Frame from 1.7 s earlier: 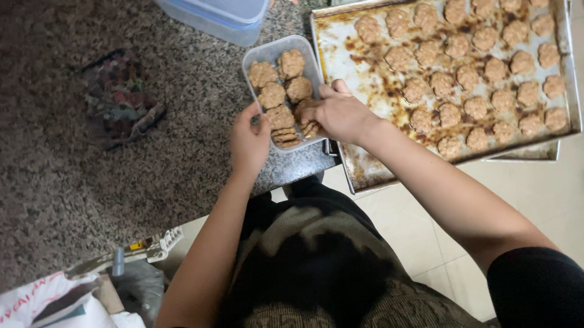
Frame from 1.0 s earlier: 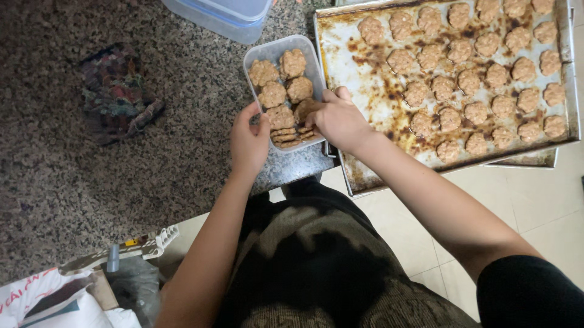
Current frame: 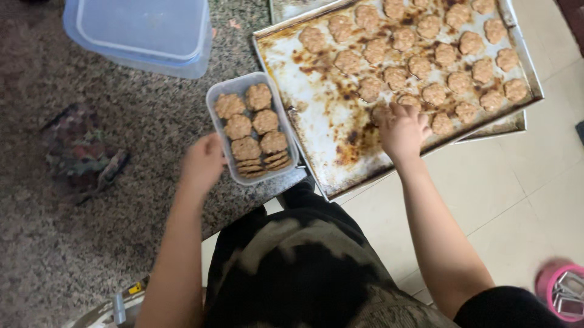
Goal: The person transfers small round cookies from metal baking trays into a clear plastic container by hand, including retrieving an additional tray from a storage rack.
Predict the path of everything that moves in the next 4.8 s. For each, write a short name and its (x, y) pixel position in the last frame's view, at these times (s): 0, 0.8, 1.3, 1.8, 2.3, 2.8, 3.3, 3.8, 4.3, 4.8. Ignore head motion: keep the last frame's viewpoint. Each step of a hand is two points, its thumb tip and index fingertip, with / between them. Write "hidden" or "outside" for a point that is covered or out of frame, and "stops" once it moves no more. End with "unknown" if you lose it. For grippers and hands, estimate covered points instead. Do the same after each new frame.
small stack of round cookies: (383, 114) (370, 87) (367, 88) (258, 98) (226, 105) (228, 106) (229, 101) stops
small stack of round cookies: (349, 61) (349, 61) (349, 61) (349, 61) (349, 61) (349, 61) (352, 67) (324, 47) (317, 49) (304, 59)
left hand: (218, 140)/(223, 140) (218, 158)/(200, 112) (219, 155)/(200, 113) (210, 148)/(205, 118) (210, 139)/(205, 117) (217, 133)/(207, 120) (215, 140)/(204, 113) (212, 134)/(202, 115) (210, 142)/(200, 117) (213, 136)/(203, 116)
right hand: (381, 118)/(391, 107) (369, 87)/(378, 84) (362, 94)/(375, 87) (264, 102)/(267, 103) (222, 106)/(242, 97) (233, 108)/(240, 97) (352, 79)/(358, 58) (330, 50)/(336, 49) (316, 49)/(325, 42) (305, 59)/(314, 47)

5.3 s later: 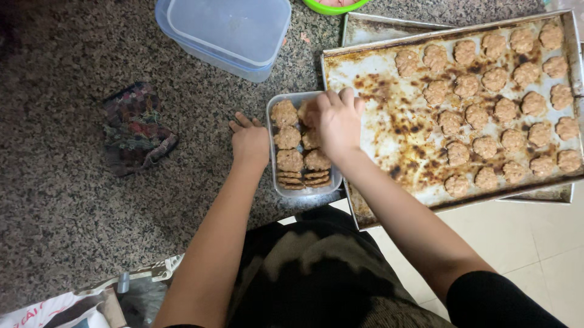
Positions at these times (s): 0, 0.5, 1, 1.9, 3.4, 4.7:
small stack of round cookies: (437, 92) (437, 92) (437, 92) (429, 85) (418, 99) (284, 135)
right hand: (314, 115)/(318, 105) (314, 123)/(316, 107) (399, 74)/(406, 64) (435, 82)/(440, 79) (404, 104)/(426, 85) (287, 151)/(289, 126)

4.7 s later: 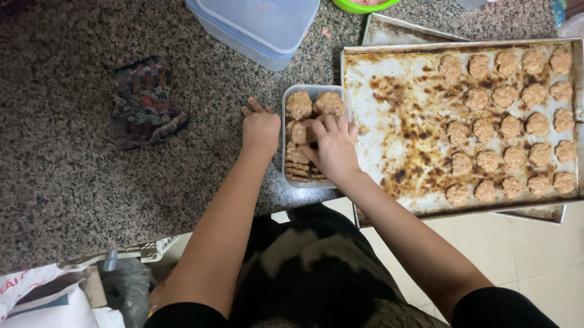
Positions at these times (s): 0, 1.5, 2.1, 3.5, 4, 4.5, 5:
small stack of round cookies: (457, 194) (461, 179) (466, 157) (336, 122) stops
left hand: (266, 129)/(264, 106) (289, 144)/(292, 124) (292, 134)/(286, 108) (291, 139)/(288, 120) (293, 141)/(288, 122) (293, 142)/(289, 123) (297, 137)/(284, 116)
right hand: (303, 148)/(308, 124) (455, 177)/(478, 175) (461, 163)/(469, 164) (340, 123)/(346, 113) (335, 140)/(338, 116) (335, 143)/(336, 114) (385, 140)/(388, 124)

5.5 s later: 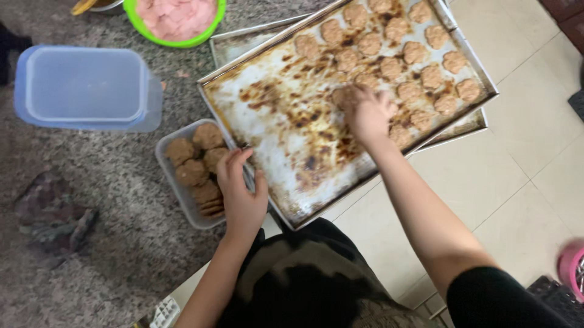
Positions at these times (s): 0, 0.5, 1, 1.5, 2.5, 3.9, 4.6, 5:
small stack of round cookies: (344, 97) (351, 92) (394, 108) (409, 133) (339, 130) (209, 189) (220, 184) (220, 184)
small stack of round cookies: (400, 136) (400, 136) hidden hidden hidden hidden (416, 130) (399, 108)
left hand: (262, 170)/(252, 152) (291, 165)/(280, 149) (306, 162)/(294, 144) (348, 158)/(345, 136) (224, 187)/(207, 173) (198, 216)/(183, 200) (276, 172)/(269, 154) (360, 153)/(352, 135)
right hand: (348, 105)/(352, 89) (348, 99)/(355, 84) (384, 116)/(395, 104) (406, 140)/(415, 129) (337, 139)/(342, 119) (216, 185)/(216, 178) (405, 131)/(409, 127) (406, 114)/(409, 96)

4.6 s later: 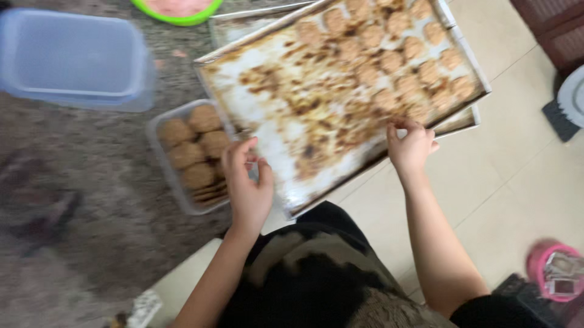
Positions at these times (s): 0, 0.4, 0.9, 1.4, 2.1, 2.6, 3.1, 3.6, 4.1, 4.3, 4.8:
small stack of round cookies: (399, 126) (387, 103) (381, 78) (367, 77) (266, 137) (229, 166) stops
left hand: (263, 160)/(256, 141) (346, 144)/(339, 126) (344, 146)/(336, 129) (321, 155)/(310, 139) (198, 201)/(176, 193) (188, 193)/(172, 182) (187, 189)/(172, 176) (192, 187)/(176, 172) (207, 182)/(190, 164) (226, 172)/(215, 154) (356, 137)/(349, 119)
right hand: (388, 126)/(392, 123) (390, 111)/(392, 93) (381, 87)/(387, 80) (362, 83)/(378, 63) (273, 141)/(274, 121) (234, 168)/(233, 152) (234, 166)/(232, 156) (236, 168)/(231, 156) (250, 152)/(251, 140) (332, 120)/(333, 111) (419, 121)/(430, 105)

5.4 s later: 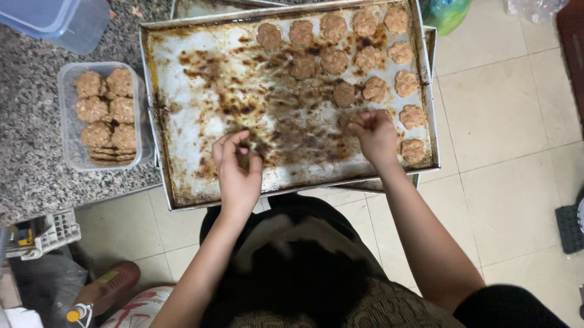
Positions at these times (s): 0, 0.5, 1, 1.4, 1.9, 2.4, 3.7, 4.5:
small stack of round cookies: (353, 125) (349, 128) (347, 133) (324, 125) (71, 133) (67, 144) (73, 146) hidden
left hand: (253, 155)/(247, 135) (247, 154)/(239, 132) (242, 153)/(234, 132) (197, 146)/(187, 128) (60, 157)/(45, 145) (79, 149)/(77, 138) (102, 148)/(81, 128) (93, 130)/(61, 100)
right hand: (351, 127)/(365, 120) (345, 135)/(366, 125) (341, 143)/(359, 127) (324, 133)/(335, 123) (111, 140)/(121, 121) (98, 142)/(103, 132) (93, 123)/(88, 114) (202, 128)/(207, 121)

